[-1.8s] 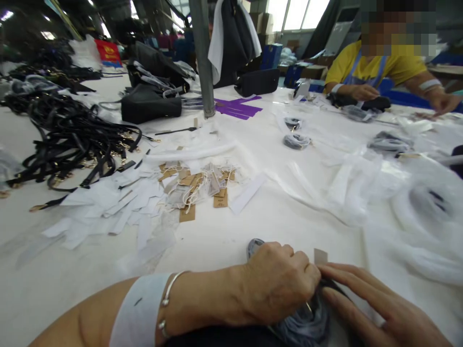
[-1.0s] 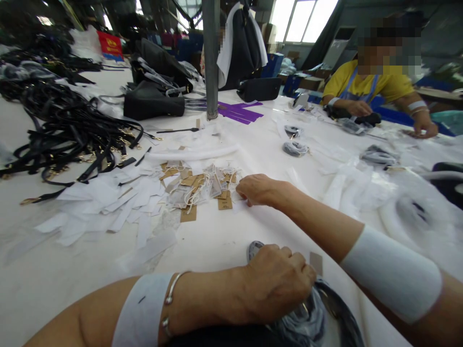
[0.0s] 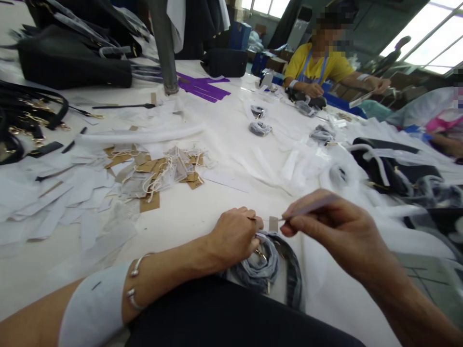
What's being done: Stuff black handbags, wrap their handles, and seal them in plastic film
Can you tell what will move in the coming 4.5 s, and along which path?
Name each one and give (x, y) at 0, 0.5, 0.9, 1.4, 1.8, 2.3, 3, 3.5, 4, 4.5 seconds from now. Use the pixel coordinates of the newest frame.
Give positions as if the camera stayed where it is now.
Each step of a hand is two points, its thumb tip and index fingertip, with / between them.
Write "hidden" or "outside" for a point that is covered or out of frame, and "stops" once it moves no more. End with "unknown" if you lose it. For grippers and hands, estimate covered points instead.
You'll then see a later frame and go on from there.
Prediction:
black handbag with gold clasp: (228, 318) (228, 318) (228, 318) (228, 318) (228, 318) (228, 318) (228, 318) (230, 328) (213, 334) (209, 334)
white paper band: (310, 207) (306, 299) (296, 263) (293, 251) (285, 283) (286, 262) (276, 237) (279, 244) (273, 235) (272, 236)
left hand: (259, 239)/(259, 232) (260, 234)/(263, 230) (257, 235)/(260, 231) (255, 235)/(259, 231) (262, 236)/(263, 233) (270, 225)/(262, 225) (265, 226)/(255, 233) (271, 230)/(275, 240) (267, 241)/(261, 231) (271, 243)/(268, 222)
right hand: (286, 218)/(289, 217) (316, 300)/(299, 288) (290, 265)/(292, 269) (284, 251)/(279, 260) (285, 269)/(275, 274) (285, 255)/(275, 241) (289, 251)/(268, 240) (278, 249)/(274, 230) (277, 238)/(282, 239) (272, 232)/(277, 231)

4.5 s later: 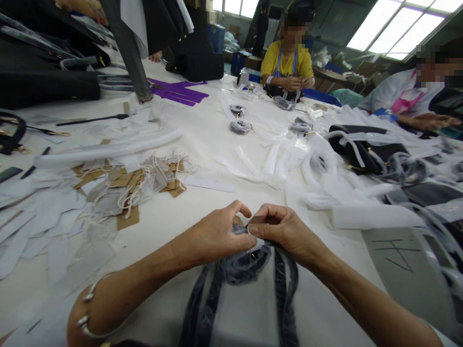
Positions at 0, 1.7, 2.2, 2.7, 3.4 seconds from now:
black handbag with gold clasp: (210, 343) outside stops
white paper band: (254, 234) (272, 232) (272, 232) (256, 234) (254, 233)
left hand: (253, 242)/(251, 220) (262, 221)/(245, 217) (266, 226)/(247, 220) (258, 235)/(251, 225) (255, 232)/(248, 224)
right hand: (251, 230)/(258, 228) outside outside (413, 330)/(406, 326) (254, 235)/(268, 241)

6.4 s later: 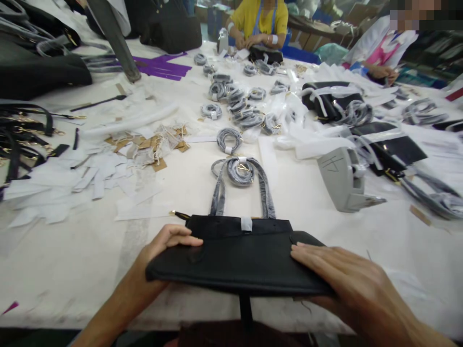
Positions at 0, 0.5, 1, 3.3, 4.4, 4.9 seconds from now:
black handbag with gold clasp: (245, 260) (244, 221) (246, 220) (248, 226) (247, 233) (247, 235)
long translucent plastic film strip: (148, 207) (148, 207) (148, 207) (323, 268) (289, 236) (288, 233)
right hand: (306, 285)/(294, 256) (258, 187)/(268, 191) (264, 186)/(266, 180) (327, 237)/(320, 214) (232, 247)/(230, 223) (233, 247)/(231, 223)

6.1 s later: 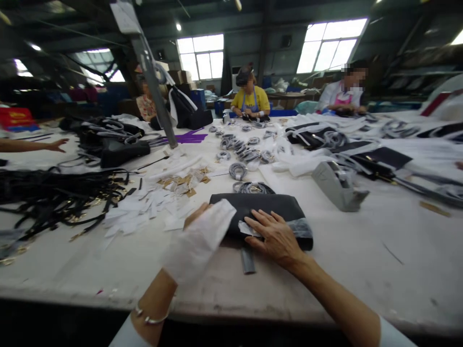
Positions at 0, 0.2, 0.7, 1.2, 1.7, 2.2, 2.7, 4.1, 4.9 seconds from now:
black handbag with gold clasp: (259, 220) (260, 217) (260, 218) (256, 214) (257, 212) (251, 214) stops
long translucent plastic film strip: (206, 231) (251, 228) (260, 236) (266, 233) (254, 239) (256, 233) (256, 233) (246, 232) (246, 229)
left hand: (220, 215)/(220, 214) (233, 229)/(234, 220) (243, 222)/(246, 221) (253, 221)/(251, 218) (249, 212)/(241, 213) (245, 212)/(244, 206) (240, 194)/(245, 202) (239, 196)/(240, 202) (240, 200)/(240, 202)
right hand: (250, 237)/(246, 219) (249, 238)/(246, 218) (253, 233)/(249, 214) (259, 227)/(256, 208) (264, 224)/(273, 202) (286, 224)/(292, 216) (279, 218)/(277, 213) (264, 216)/(264, 214) (264, 217)/(263, 217)

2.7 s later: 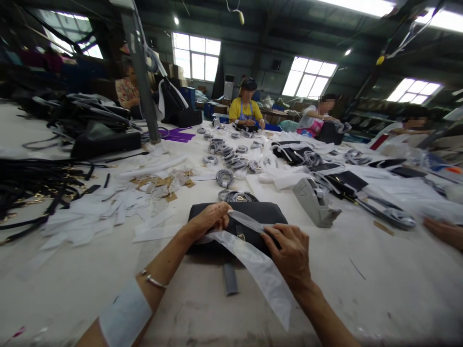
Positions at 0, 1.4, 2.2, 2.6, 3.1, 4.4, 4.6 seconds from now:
long translucent plastic film strip: (242, 249) (232, 248) (232, 245) (232, 243) (232, 241) (226, 246) (223, 248)
left hand: (230, 205)/(232, 214) (228, 207)/(228, 213) (228, 211)/(228, 213) (224, 210)/(221, 211) (222, 202)/(221, 207) (234, 237)/(228, 225) (232, 240)/(224, 228)
right hand: (267, 233)/(265, 227) (252, 230)/(251, 228) (252, 232)/(250, 231) (250, 233)/(248, 229) (230, 226)/(229, 223) (255, 234)/(252, 228) (250, 235)/(248, 218)

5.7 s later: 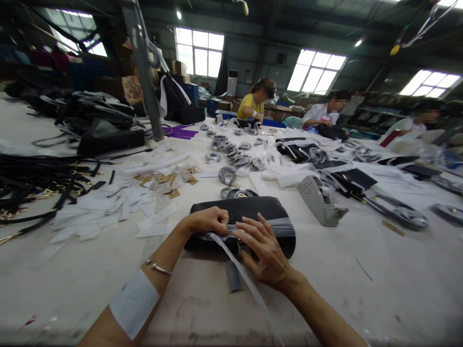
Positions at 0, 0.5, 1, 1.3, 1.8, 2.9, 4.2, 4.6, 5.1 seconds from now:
long translucent plastic film strip: (228, 241) (243, 231) (242, 223) (235, 245) (241, 237) (240, 229) (245, 241) (233, 243) (232, 243)
left hand: (227, 232)/(219, 227) (225, 228)/(221, 227) (219, 227)/(219, 227) (220, 228)/(219, 227) (220, 226)/(218, 226) (219, 226)/(216, 226) (219, 225)/(213, 232) (217, 226)/(213, 230) (223, 222)/(216, 228)
right hand: (248, 246)/(233, 233) (234, 231)/(227, 231) (242, 223)/(238, 222) (290, 244)/(261, 256) (266, 243)/(266, 231) (275, 223)/(283, 228) (277, 208)/(271, 214) (256, 237)/(243, 216) (254, 236)/(244, 216)

